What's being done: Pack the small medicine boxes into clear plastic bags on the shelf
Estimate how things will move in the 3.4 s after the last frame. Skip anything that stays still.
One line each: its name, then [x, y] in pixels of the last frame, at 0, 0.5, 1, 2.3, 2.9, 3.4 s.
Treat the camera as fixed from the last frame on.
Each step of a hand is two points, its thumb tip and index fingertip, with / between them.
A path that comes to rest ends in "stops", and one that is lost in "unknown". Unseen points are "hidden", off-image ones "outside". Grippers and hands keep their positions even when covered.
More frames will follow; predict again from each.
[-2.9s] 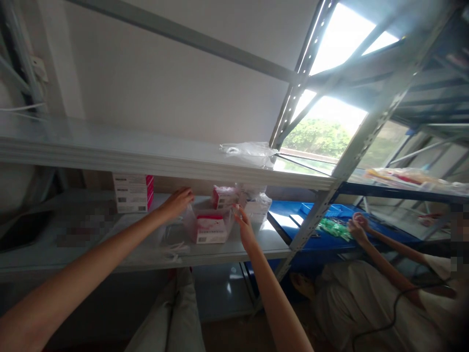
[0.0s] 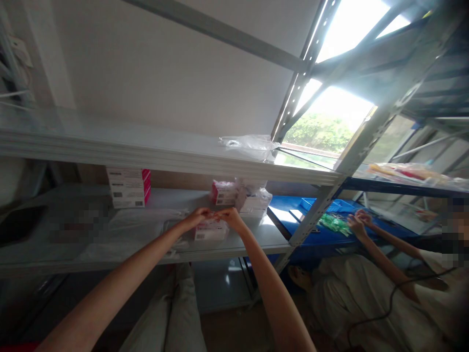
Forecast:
left hand: [209, 216]/[213, 217] [211, 210]/[212, 210] [209, 211]/[210, 211] [199, 231]/[195, 213] [202, 237]/[198, 215] [202, 237]/[198, 214]
right hand: [214, 215]/[212, 218] [217, 213]/[212, 216] [215, 213]/[210, 213] [228, 231]/[231, 215] [214, 240]/[217, 214] [216, 238]/[217, 215]

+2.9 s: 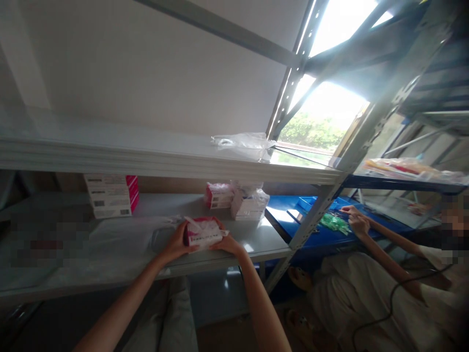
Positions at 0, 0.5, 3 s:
right hand: [209, 248]/[212, 219] [211, 247]/[212, 221] [209, 206]/[201, 203]

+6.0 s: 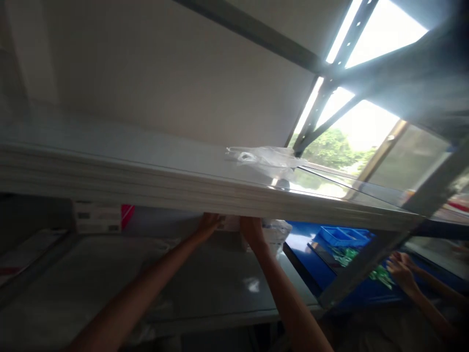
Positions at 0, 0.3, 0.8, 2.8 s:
pink and white medicine box: [229, 222] [228, 210] stops
clear plastic bag: [229, 220] [228, 208] stops
clear plastic bag: hidden [98, 285] [98, 285] [152, 279]
left hand: [221, 222]/[219, 209] [190, 255]/[194, 257] [165, 260]/[172, 260] [158, 252]/[157, 256]
right hand: [244, 217]/[237, 209] [212, 262]/[213, 246] [202, 269]/[204, 257] [181, 244]/[182, 234]

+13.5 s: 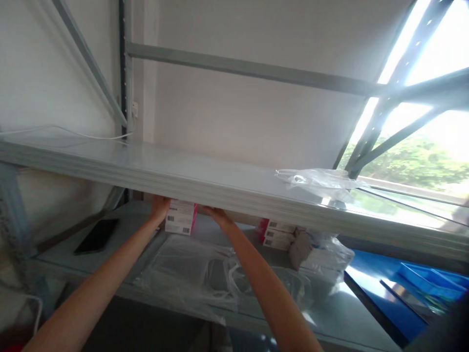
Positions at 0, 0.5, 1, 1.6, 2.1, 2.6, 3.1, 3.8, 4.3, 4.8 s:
pink and white medicine box: [183, 202] [194, 207] [218, 218] hidden hidden [303, 333] [284, 303] outside stops
clear plastic bag: [267, 286] [267, 286] [267, 286] [267, 286] [267, 286] [267, 286] [267, 286] [269, 279] [274, 273] [280, 280]

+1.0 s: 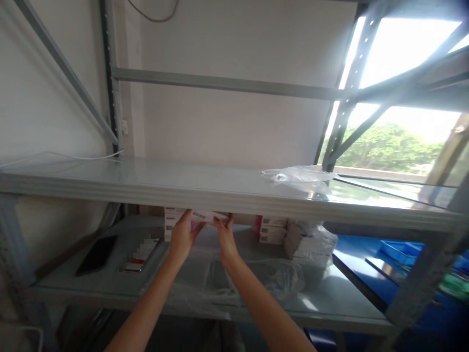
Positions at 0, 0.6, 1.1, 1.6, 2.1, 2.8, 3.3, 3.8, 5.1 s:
pink and white medicine box: [207, 217] hidden outside [282, 298] [271, 282] [299, 310] stops
clear plastic bag: [260, 282] [260, 282] [260, 282] [260, 282] [260, 282] [264, 270] [266, 263] [273, 269] [270, 284]
left hand: [202, 222]/[197, 209] [275, 308]/[270, 271] [260, 283]/[253, 259] [247, 271]/[247, 258] [248, 279]/[245, 260] [235, 256]/[238, 261] [237, 237]/[240, 243] [249, 234]/[250, 236] [271, 254]/[288, 252]
right hand: [215, 216]/[222, 203] [294, 294]/[294, 279] [276, 274]/[279, 263] [264, 273]/[270, 262] [266, 274]/[270, 263] [286, 263]/[287, 262] unknown

